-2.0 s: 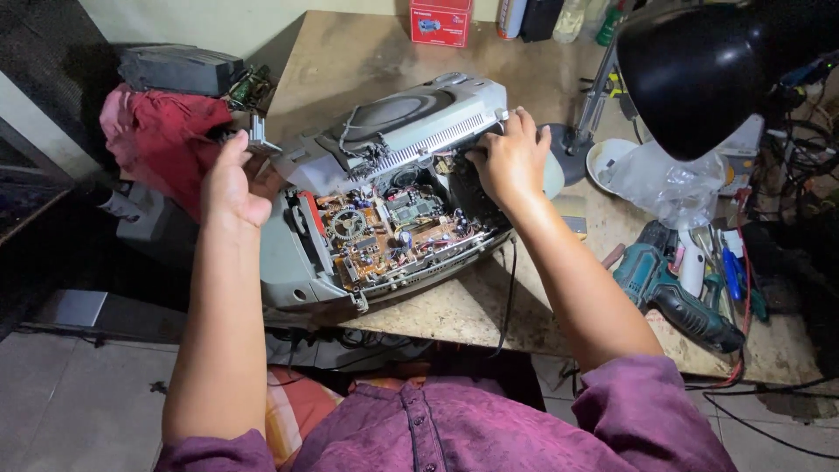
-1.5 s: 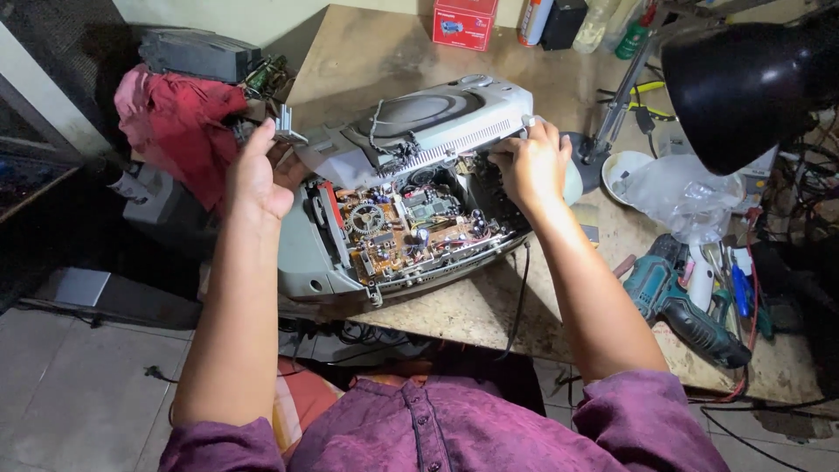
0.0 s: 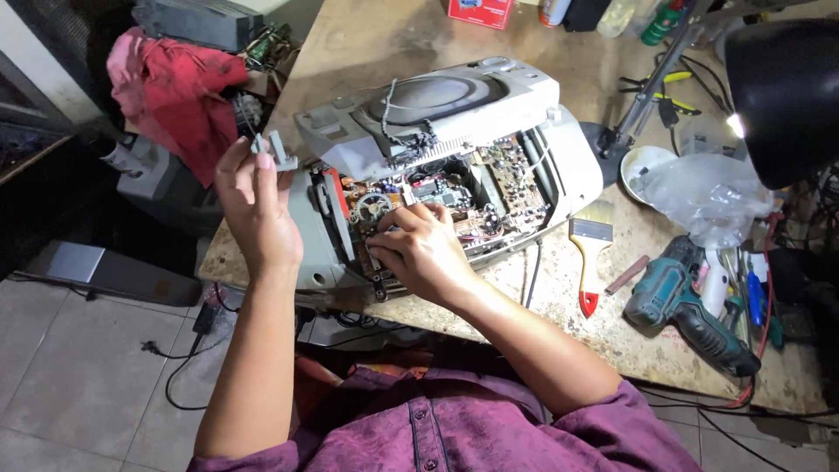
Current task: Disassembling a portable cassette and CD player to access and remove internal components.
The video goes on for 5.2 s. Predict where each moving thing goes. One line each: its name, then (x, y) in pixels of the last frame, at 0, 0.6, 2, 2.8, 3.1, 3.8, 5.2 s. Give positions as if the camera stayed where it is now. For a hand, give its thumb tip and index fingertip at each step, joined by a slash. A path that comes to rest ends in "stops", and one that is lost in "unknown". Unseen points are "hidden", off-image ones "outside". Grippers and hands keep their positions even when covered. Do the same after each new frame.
small gray plastic button piece: (274, 152) (280, 158) (287, 160) stops
left hand: (262, 152)/(241, 144) (272, 159)/(250, 151) (279, 162)/(262, 150) (279, 163)/(262, 151) stops

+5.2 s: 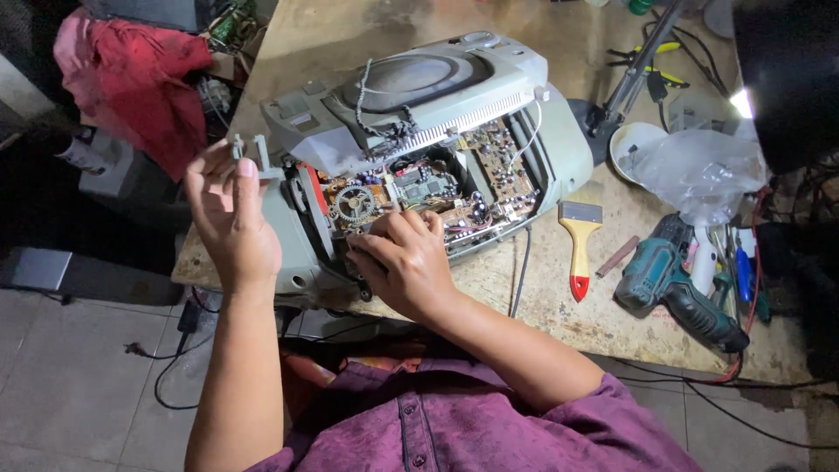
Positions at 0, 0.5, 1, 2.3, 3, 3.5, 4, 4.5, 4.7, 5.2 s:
right hand: (353, 250)/(354, 241) (536, 241)/(529, 238) (587, 208)/(587, 214) (532, 172)/(530, 158) (518, 177)/(516, 155) (521, 182)/(514, 154) (527, 177)/(526, 162) (528, 177)/(527, 161) (529, 180)/(526, 161) (500, 158)/(489, 133)

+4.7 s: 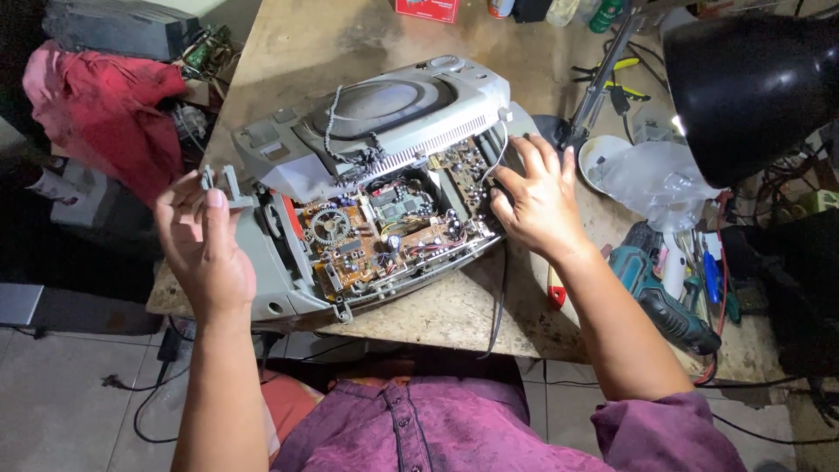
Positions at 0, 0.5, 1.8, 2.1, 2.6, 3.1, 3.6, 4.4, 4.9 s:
right hand: (498, 194)/(495, 176) (470, 173)/(459, 150) (464, 164)/(454, 153) (465, 163)/(462, 163) (460, 232)/(448, 214) (336, 310)/(331, 284) (321, 276)/(325, 270) (323, 278)/(327, 272) (334, 275)/(335, 272)

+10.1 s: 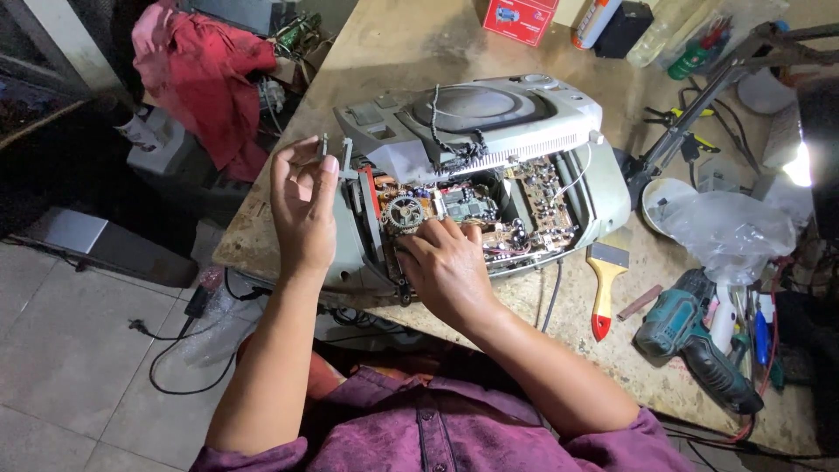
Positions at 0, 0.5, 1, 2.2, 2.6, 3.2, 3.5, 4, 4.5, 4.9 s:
silver CD player top cover: (469, 123) (469, 123) (469, 123) (473, 115) (468, 64) (496, 64) (488, 47) (476, 37) (492, 42) (488, 48)
small gray plastic button piece: (338, 156) (340, 155) (341, 156) (337, 167) (379, 125) (424, 70) (402, 61) (363, 45) (450, 12) (442, 22)
left hand: (334, 159)/(316, 141) (342, 164)/(310, 140) (350, 169)/(311, 143) (355, 177)/(317, 152) (385, 127)/(371, 119) (430, 78)/(412, 57) (416, 79)/(395, 47) (377, 52)/(344, 39) (468, 30)/(441, 24) (452, 50)/(436, 50)
right hand: (402, 256)/(404, 244) (399, 255)/(405, 250) (404, 268)/(405, 245) (497, 149)/(498, 91) (526, 94)/(542, 44) (558, 101)/(575, 67) (560, 79)/(564, 37) (541, 59)/(547, 19) (543, 68)/(556, 29) (544, 73)/(558, 32)

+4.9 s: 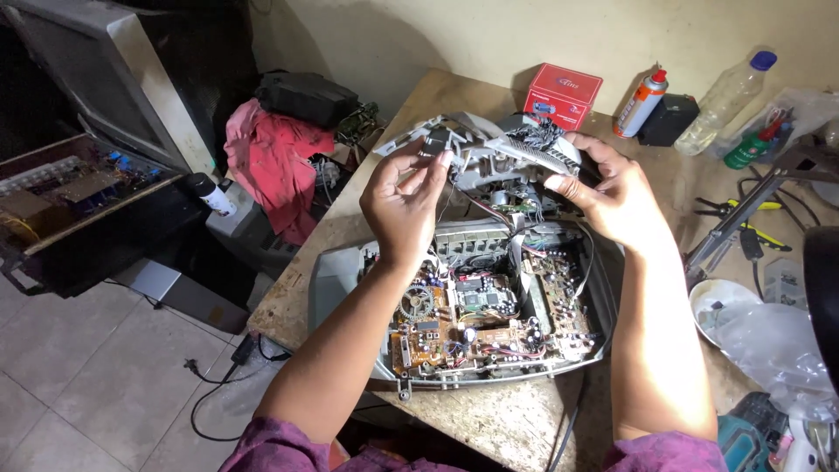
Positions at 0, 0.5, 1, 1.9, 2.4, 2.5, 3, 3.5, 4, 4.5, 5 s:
silver CD player top cover: (496, 155) (492, 156) (492, 155) (488, 159) (486, 165) (486, 166) (488, 164) (490, 162) (487, 162) (484, 162) (485, 191)
small gray plastic button piece: (440, 143) (445, 148) (435, 146) (436, 160) (436, 169) (438, 171) (439, 159) (439, 161) (440, 160) (435, 159) (420, 185)
left hand: (448, 166)/(436, 164) (457, 169)/(439, 167) (434, 157)/(429, 154) (420, 166)/(421, 164) (429, 172)/(422, 171) (431, 171)/(423, 169) (452, 172)/(431, 163) (451, 174)/(414, 154) (451, 175)/(414, 157) (454, 169)/(412, 158) (443, 201)/(413, 188)
right hand: (544, 183)/(561, 145) (545, 186)/(561, 147) (545, 186)/(562, 144) (541, 192)/(559, 149) (537, 195)/(554, 152) (535, 196)/(553, 152) (539, 196)/(555, 154) (539, 194)/(554, 151) (537, 196)/(551, 152) (536, 194)/(555, 151) (545, 228)/(551, 178)

